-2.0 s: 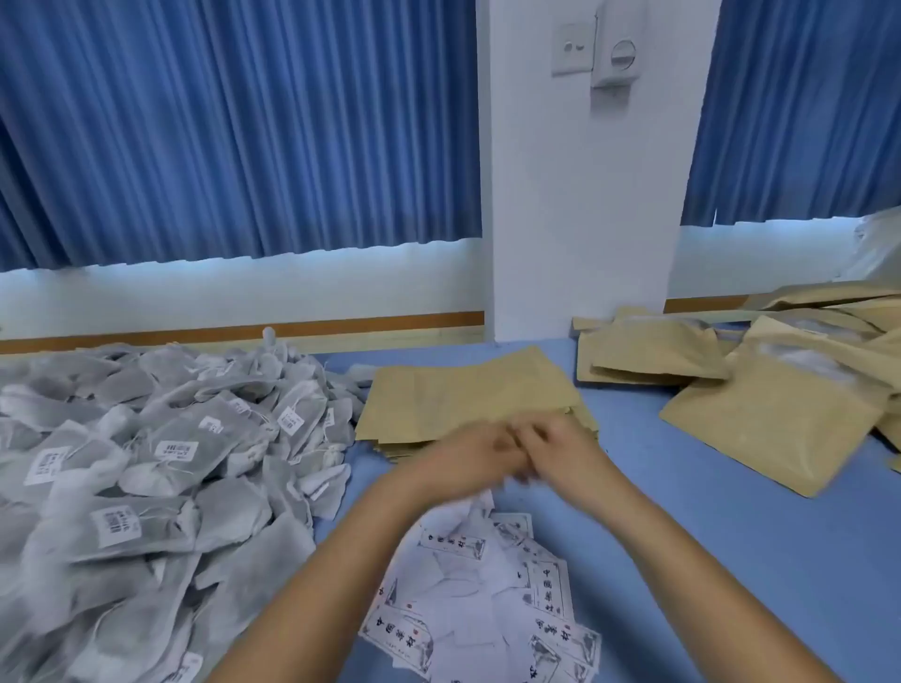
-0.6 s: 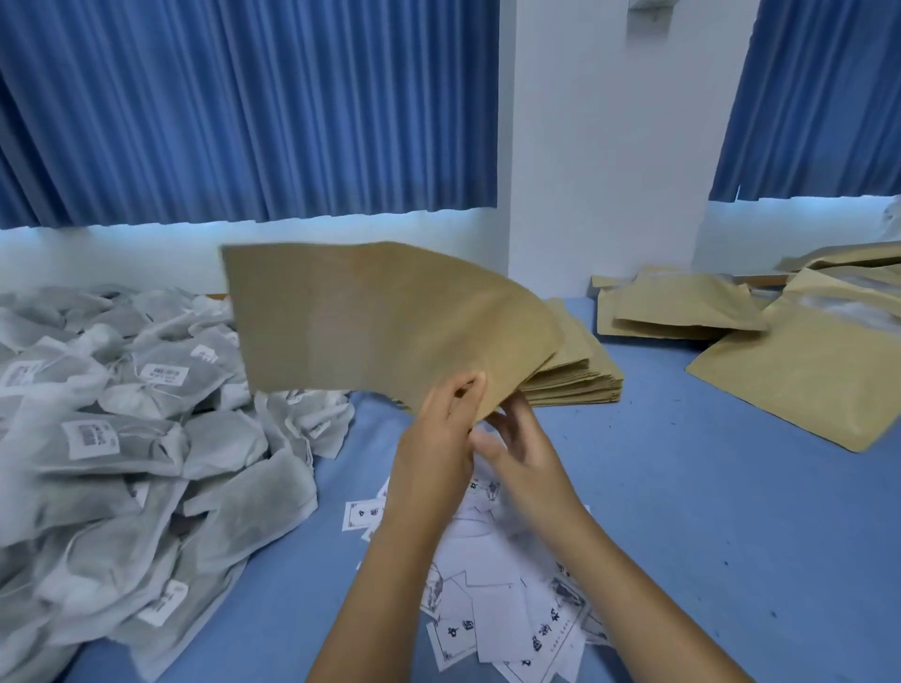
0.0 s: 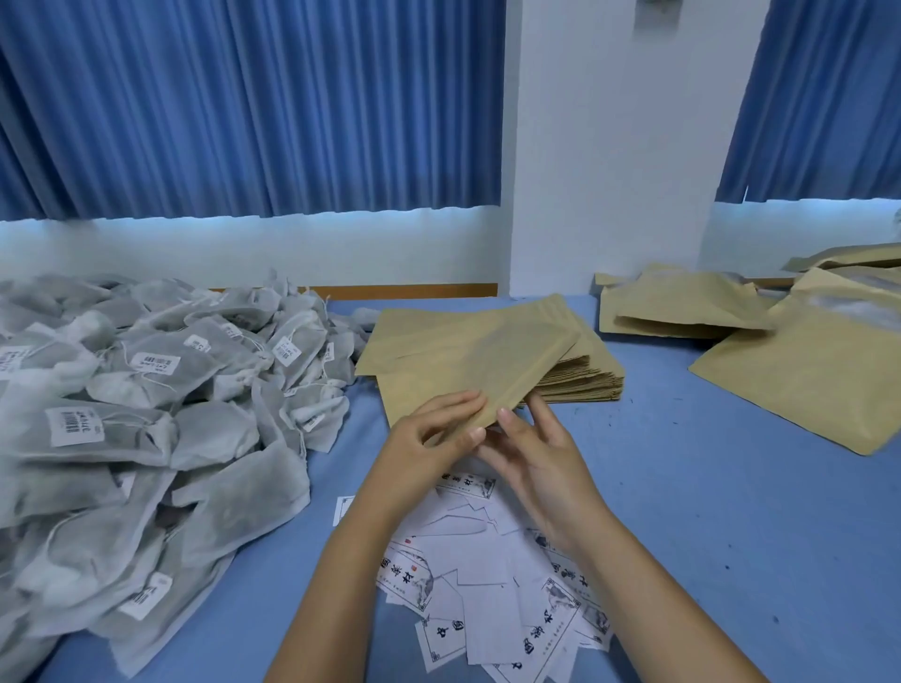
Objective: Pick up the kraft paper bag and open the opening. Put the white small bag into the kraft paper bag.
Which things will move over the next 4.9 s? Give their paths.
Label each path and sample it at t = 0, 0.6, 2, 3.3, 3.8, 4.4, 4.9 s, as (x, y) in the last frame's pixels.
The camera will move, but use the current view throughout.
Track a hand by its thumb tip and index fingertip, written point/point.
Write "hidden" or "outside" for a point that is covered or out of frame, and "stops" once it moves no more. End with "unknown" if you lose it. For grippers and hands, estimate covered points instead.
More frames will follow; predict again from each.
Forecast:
kraft paper bag: (465, 370) (450, 381) (462, 371) (495, 386) (446, 360) (519, 370) (511, 386)
small white sachets: (251, 500) (251, 500) (219, 440) (540, 502) (518, 442) (497, 386) (489, 390)
small white sachets: hidden hidden hidden (204, 550) (204, 550) (204, 550) (211, 488)
left hand: (482, 427)/(488, 399) (480, 420)/(486, 420) (339, 474)/(311, 436) (543, 521)/(546, 431) (467, 382)/(464, 378) (405, 443)/(414, 407) (253, 534)/(250, 487)
right hand: (496, 409)/(490, 376) (495, 415)/(484, 414) (504, 438)/(490, 408) (615, 420)/(644, 375) (477, 449)/(469, 443) (520, 420)/(520, 425) (511, 416)/(500, 421)

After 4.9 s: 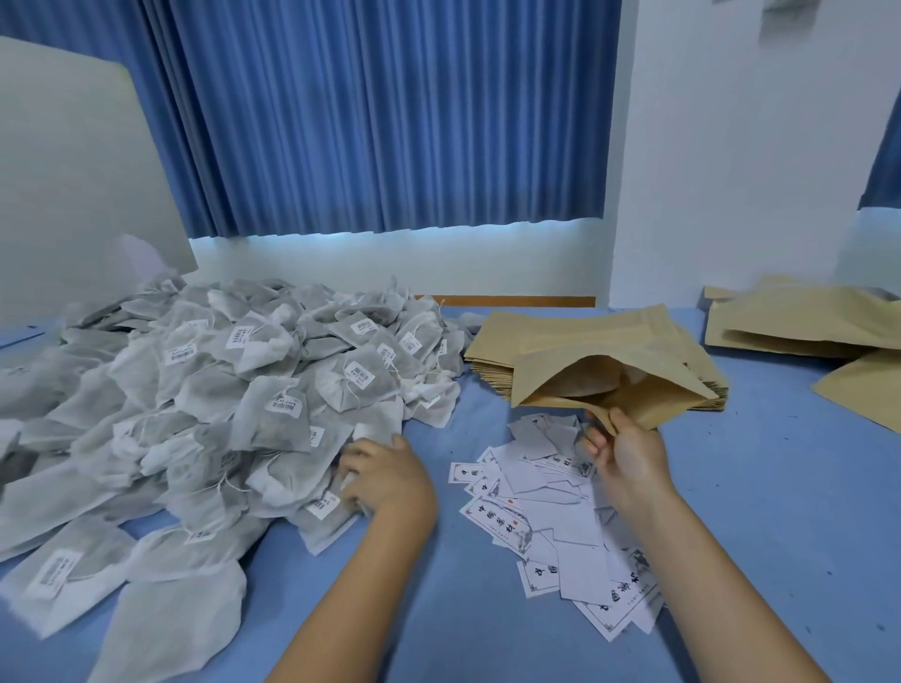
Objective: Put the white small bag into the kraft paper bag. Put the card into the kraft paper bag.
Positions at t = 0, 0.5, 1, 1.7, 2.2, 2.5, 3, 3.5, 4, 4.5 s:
kraft paper bag: (608, 377) (609, 375) (609, 377) (547, 362) (595, 364) (597, 363) (589, 358) (606, 365) (593, 370) (604, 369)
small white sachets: (369, 434) (282, 476) (395, 365) (515, 362) (595, 360) (597, 360) (599, 348) (602, 357) (595, 365) (605, 369)
white printed card: hidden hidden hidden hidden hidden (503, 446) (631, 391) (574, 486) (522, 554) (576, 373)
left hand: (390, 477)/(386, 443) (358, 455)/(335, 437) (419, 413)/(396, 363) (573, 345)/(551, 329) (531, 466)/(493, 439) (501, 455)/(492, 443) (601, 380)/(600, 386) (565, 343)/(580, 297) (560, 534)/(522, 509) (560, 384)/(552, 387)
right hand: (607, 408)/(597, 409) (609, 411)/(597, 413) (608, 411)/(601, 413) (559, 425)/(544, 417) (603, 410)/(595, 399) (608, 411)/(600, 401) (591, 408)/(580, 394) (594, 418)/(589, 402) (604, 431)/(596, 402) (600, 436)/(598, 407)

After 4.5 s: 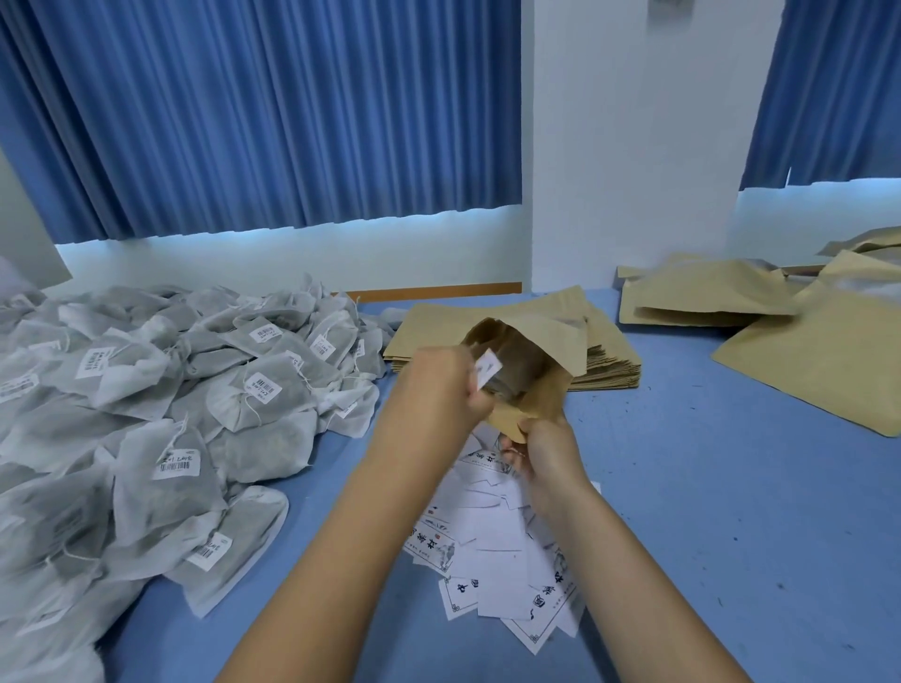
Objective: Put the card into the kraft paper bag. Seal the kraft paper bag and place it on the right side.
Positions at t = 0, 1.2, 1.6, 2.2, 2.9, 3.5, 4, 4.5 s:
kraft paper bag: (521, 359) (490, 380) (480, 370) (514, 362) (460, 381) (468, 382) (477, 385) (499, 381)
left hand: (471, 383)/(462, 387) (500, 466)/(533, 407) (466, 448)/(506, 405) (488, 398)/(514, 406) (438, 421)/(433, 415) (460, 428)/(456, 420) (471, 427)/(466, 418) (459, 426)/(461, 432)
right hand: (521, 429)/(519, 399) (523, 415)/(527, 420) (588, 369)/(521, 362) (553, 388)/(547, 371) (501, 421)/(509, 429) (508, 418)/(516, 420) (500, 419)/(513, 410) (498, 425)/(510, 417)

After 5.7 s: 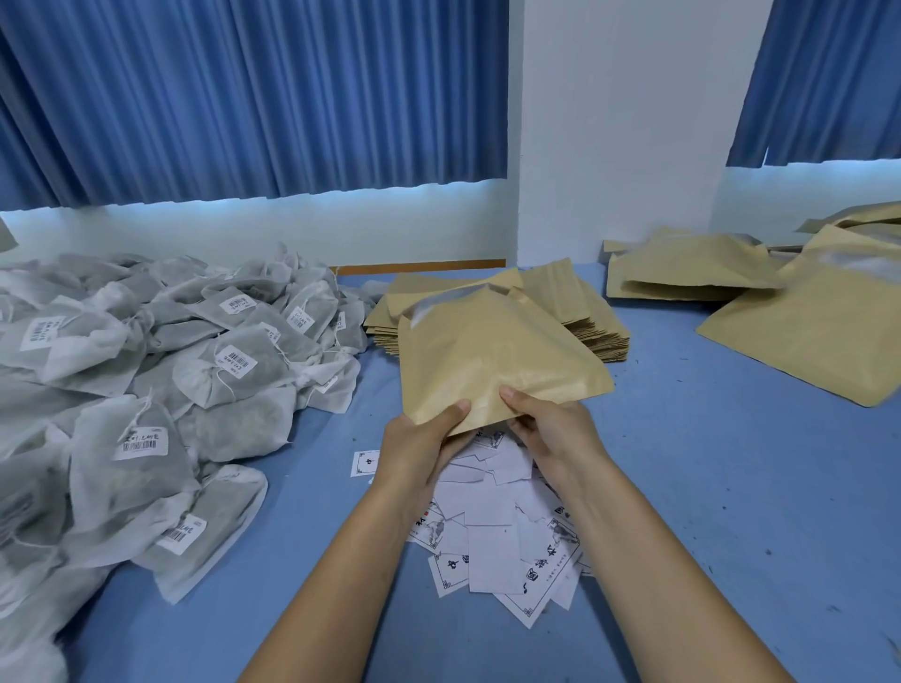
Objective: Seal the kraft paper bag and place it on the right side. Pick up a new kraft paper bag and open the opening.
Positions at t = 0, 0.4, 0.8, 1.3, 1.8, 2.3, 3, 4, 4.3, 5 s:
kraft paper bag: (493, 355) (481, 357) (481, 355) (475, 355) (663, 347) (753, 255) (732, 274) stops
kraft paper bag: (542, 289) (542, 289) (542, 289) (542, 289) (542, 289) (542, 289) (513, 293) (431, 334) (432, 330) (428, 347)
left hand: (466, 403)/(457, 399) (458, 404)/(447, 395) (448, 397)/(442, 395) (444, 372)/(437, 365) (621, 358)/(629, 336) (775, 294)/(734, 291) (538, 343)/(540, 338) (469, 415)/(468, 407) (460, 418)/(462, 404) (457, 402)/(453, 402)
right hand: (499, 391)/(508, 381) (513, 385)/(523, 381) (550, 377)/(557, 376) (578, 393)/(563, 389) (848, 434)/(814, 406) (842, 309)/(827, 297) (653, 409)/(634, 402) (474, 391)/(475, 383) (469, 396)/(467, 385) (475, 403)/(458, 399)

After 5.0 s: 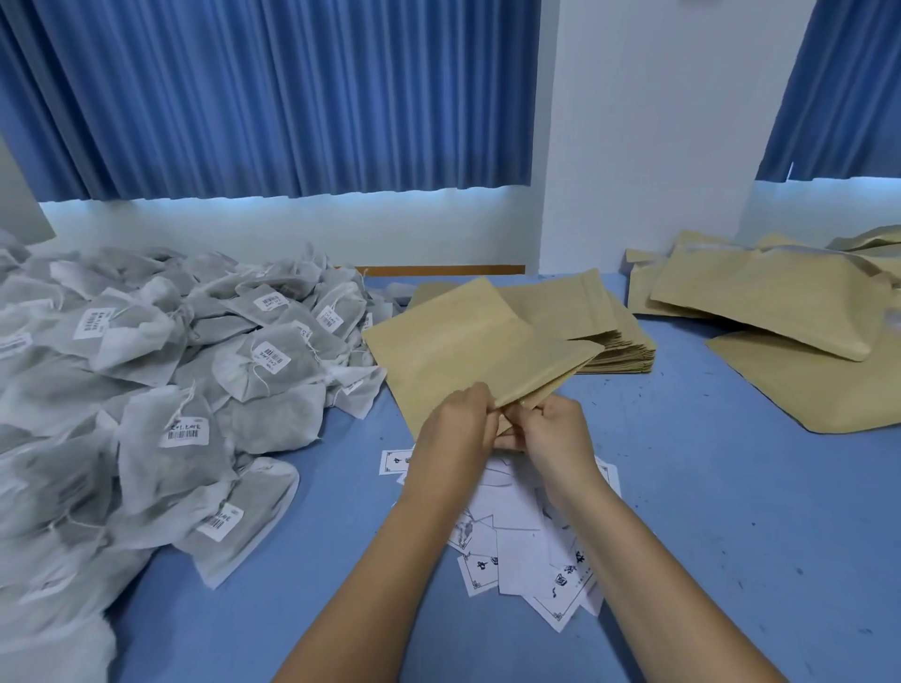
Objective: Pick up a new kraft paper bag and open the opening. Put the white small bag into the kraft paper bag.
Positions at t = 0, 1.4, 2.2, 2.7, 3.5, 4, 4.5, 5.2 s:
kraft paper bag: (472, 352) (515, 320) (533, 346) (544, 344) (539, 310) (507, 326) (481, 330) (516, 349)
small white sachets: (172, 445) (266, 386) (307, 388) (340, 379) hidden hidden hidden (499, 359)
small white sachets: hidden hidden hidden hidden (284, 430) (284, 430) (284, 430) (246, 450)
left hand: (486, 407)/(483, 406) (340, 422)/(318, 408) (349, 395)/(283, 352) (366, 397)/(344, 362) (520, 355)/(509, 354) (532, 388)/(529, 344) (511, 360)/(516, 351) (297, 446)/(285, 376)
right hand: (504, 408)/(488, 404) (541, 376)/(535, 371) (547, 391)/(540, 387) (555, 391)/(544, 389) (529, 399)/(526, 375) (529, 416)/(511, 402) (506, 415)/(503, 407) (518, 406)/(504, 400)

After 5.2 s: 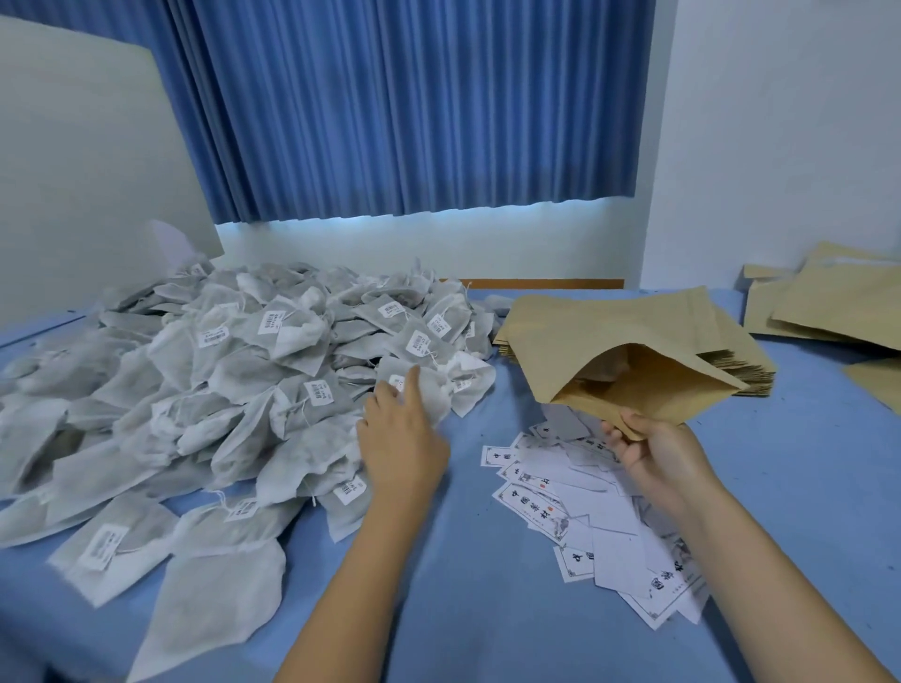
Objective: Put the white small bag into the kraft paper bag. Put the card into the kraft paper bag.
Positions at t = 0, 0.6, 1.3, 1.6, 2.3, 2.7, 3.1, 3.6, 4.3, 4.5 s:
kraft paper bag: (619, 359) (624, 358) (603, 342) (598, 354) (659, 348) (654, 346) (637, 348) (644, 361) (659, 337) (632, 342)
small white sachets: (377, 430) (476, 477) (642, 398) (624, 351) (653, 347) (646, 352) (636, 340) hidden hidden hidden
white printed card: hidden hidden hidden hidden (615, 451) (687, 426) (663, 406) (640, 386) hidden hidden
left hand: (415, 431)/(409, 371) (488, 486)/(462, 422) (661, 407)/(649, 412) (606, 353)/(593, 335) (607, 446)/(595, 449) (653, 398)/(655, 400) (611, 379)/(612, 380) (623, 356)/(638, 340) (616, 368)/(629, 399) (597, 357)/(609, 370)
right hand: (618, 415)/(604, 408) (617, 409)/(610, 406) (626, 419)/(619, 412) (600, 424)/(600, 395) (655, 400)/(657, 379) (643, 404)/(642, 394) (639, 415)/(642, 378) (634, 400)/(629, 383) (659, 388)/(643, 372) (640, 389)/(631, 373)

